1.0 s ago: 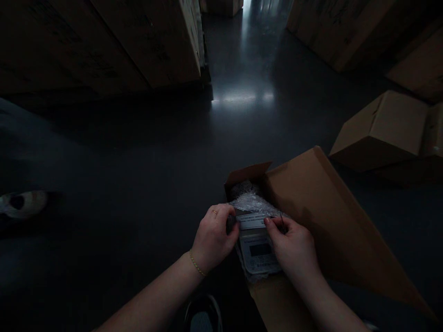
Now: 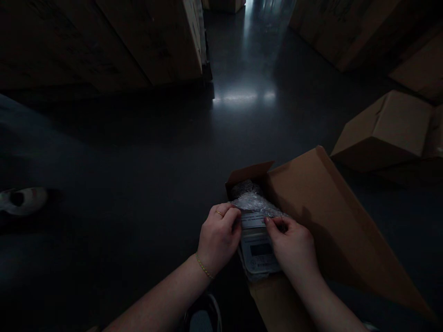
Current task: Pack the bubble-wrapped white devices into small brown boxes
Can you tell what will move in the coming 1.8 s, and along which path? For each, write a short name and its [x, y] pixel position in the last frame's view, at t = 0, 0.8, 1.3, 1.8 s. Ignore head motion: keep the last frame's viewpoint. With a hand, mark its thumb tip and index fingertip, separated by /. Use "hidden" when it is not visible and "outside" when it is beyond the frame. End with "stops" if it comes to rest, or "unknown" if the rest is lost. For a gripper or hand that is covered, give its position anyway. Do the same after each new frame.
small dark hand tool: [282, 225] [278, 220] [276, 216] [280, 213]
left hand: [237, 222]/[243, 216] [248, 219]/[272, 193] [261, 215]/[271, 194] [262, 213]/[267, 197]
right hand: [268, 218]/[269, 227] [270, 216]/[269, 225] [270, 215]/[273, 223] [271, 211]/[271, 218]

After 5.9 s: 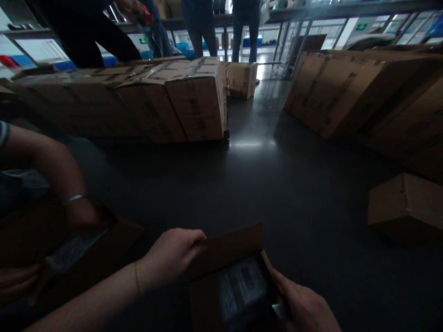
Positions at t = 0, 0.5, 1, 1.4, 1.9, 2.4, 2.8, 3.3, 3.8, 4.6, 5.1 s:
small brown cardboard box: [237, 286] [248, 267] [244, 260] [246, 253] [248, 258] [252, 260] [246, 256] [241, 252] [240, 248] stops
bubble-wrapped white device: [242, 290] [242, 265] [234, 258] [230, 259] [234, 267] [238, 263] [231, 256] [220, 248] [218, 237] [220, 244] [220, 244]
left hand: [207, 252]/[211, 251] [243, 193]/[244, 188] [209, 221]/[211, 219] [222, 224]/[221, 219] [225, 247]/[234, 236] [233, 263]/[236, 248] [235, 275]/[237, 276] [222, 264]/[223, 263] [242, 275]/[238, 269] [221, 230]/[226, 223] [226, 239]/[229, 228]

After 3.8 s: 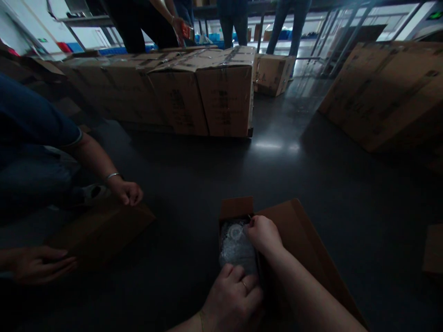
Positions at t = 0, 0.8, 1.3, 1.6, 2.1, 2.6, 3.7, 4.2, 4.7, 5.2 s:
small printed label plate: hidden hidden hidden hidden hidden hidden [254, 276] [249, 275] [244, 250] [254, 214]
small dark hand tool: hidden hidden hidden hidden hidden hidden hidden [294, 297] [271, 252] [269, 240]
left hand: [260, 304]/[255, 294] [238, 241]/[244, 234] [243, 253]/[247, 241] [241, 243]/[248, 239] [243, 250]/[251, 243] [243, 250]/[254, 251] [238, 288]/[252, 289] [222, 274]/[223, 263] [235, 264]/[233, 250] [232, 238]/[246, 228]
right hand: [251, 226]/[250, 229] [254, 232]/[258, 229] [256, 265]/[253, 274] [261, 261]/[257, 266] [261, 257]/[256, 268] [259, 255]/[255, 266] unknown

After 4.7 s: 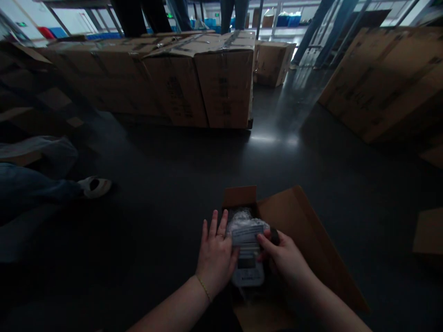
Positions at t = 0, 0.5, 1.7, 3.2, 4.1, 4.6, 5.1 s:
small printed label plate: [248, 235] [257, 202] [246, 231] [243, 229] stops
small dark hand tool: [274, 236] [272, 225] [270, 230] [265, 229] stops
left hand: [239, 249]/[236, 236] [236, 225]/[249, 215] [228, 225]/[240, 220] [229, 230]/[235, 218] stops
right hand: [257, 233]/[261, 237] [261, 210]/[262, 211] [255, 227]/[261, 235] [251, 229]/[254, 238] stops

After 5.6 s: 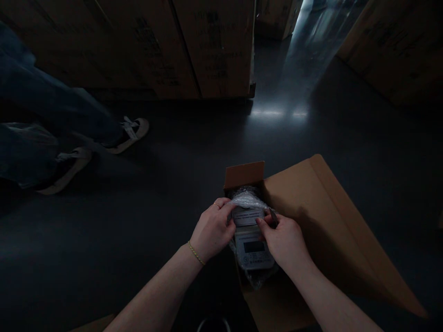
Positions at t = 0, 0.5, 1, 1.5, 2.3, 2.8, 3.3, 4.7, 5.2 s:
small brown cardboard box: hidden outside outside outside outside outside outside outside [440, 228]
small dark hand tool: [273, 218] [273, 217] [269, 215] [268, 214] [267, 212] [270, 210] [269, 215] hidden hidden
left hand: [231, 220]/[240, 206] [234, 218]/[242, 207] [240, 215]/[259, 197] [245, 211]/[256, 196] [257, 211]/[257, 197] [252, 216]/[255, 197] [234, 221]/[257, 199] unknown
right hand: [260, 218]/[261, 225] [260, 218]/[261, 226] [262, 215]/[261, 223] [263, 214]/[265, 222] [266, 215]/[272, 216] [265, 210]/[268, 222] [264, 220]/[265, 224] outside unknown

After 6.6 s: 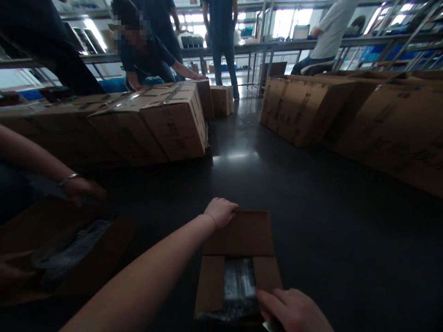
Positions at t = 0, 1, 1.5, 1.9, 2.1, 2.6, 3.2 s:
small brown cardboard box: [238, 275] [245, 290] [252, 298] [244, 289] [243, 286] [239, 282] [239, 282]
bubble-wrapped white device: [239, 288] [244, 293] [247, 303] [237, 290] [233, 285] [232, 293] [225, 286]
left hand: [238, 215]/[240, 206] [229, 275]/[227, 276] [227, 275]/[231, 265] [251, 329]/[242, 310] [254, 322]/[249, 313] [213, 269]/[215, 269] outside/[231, 315]

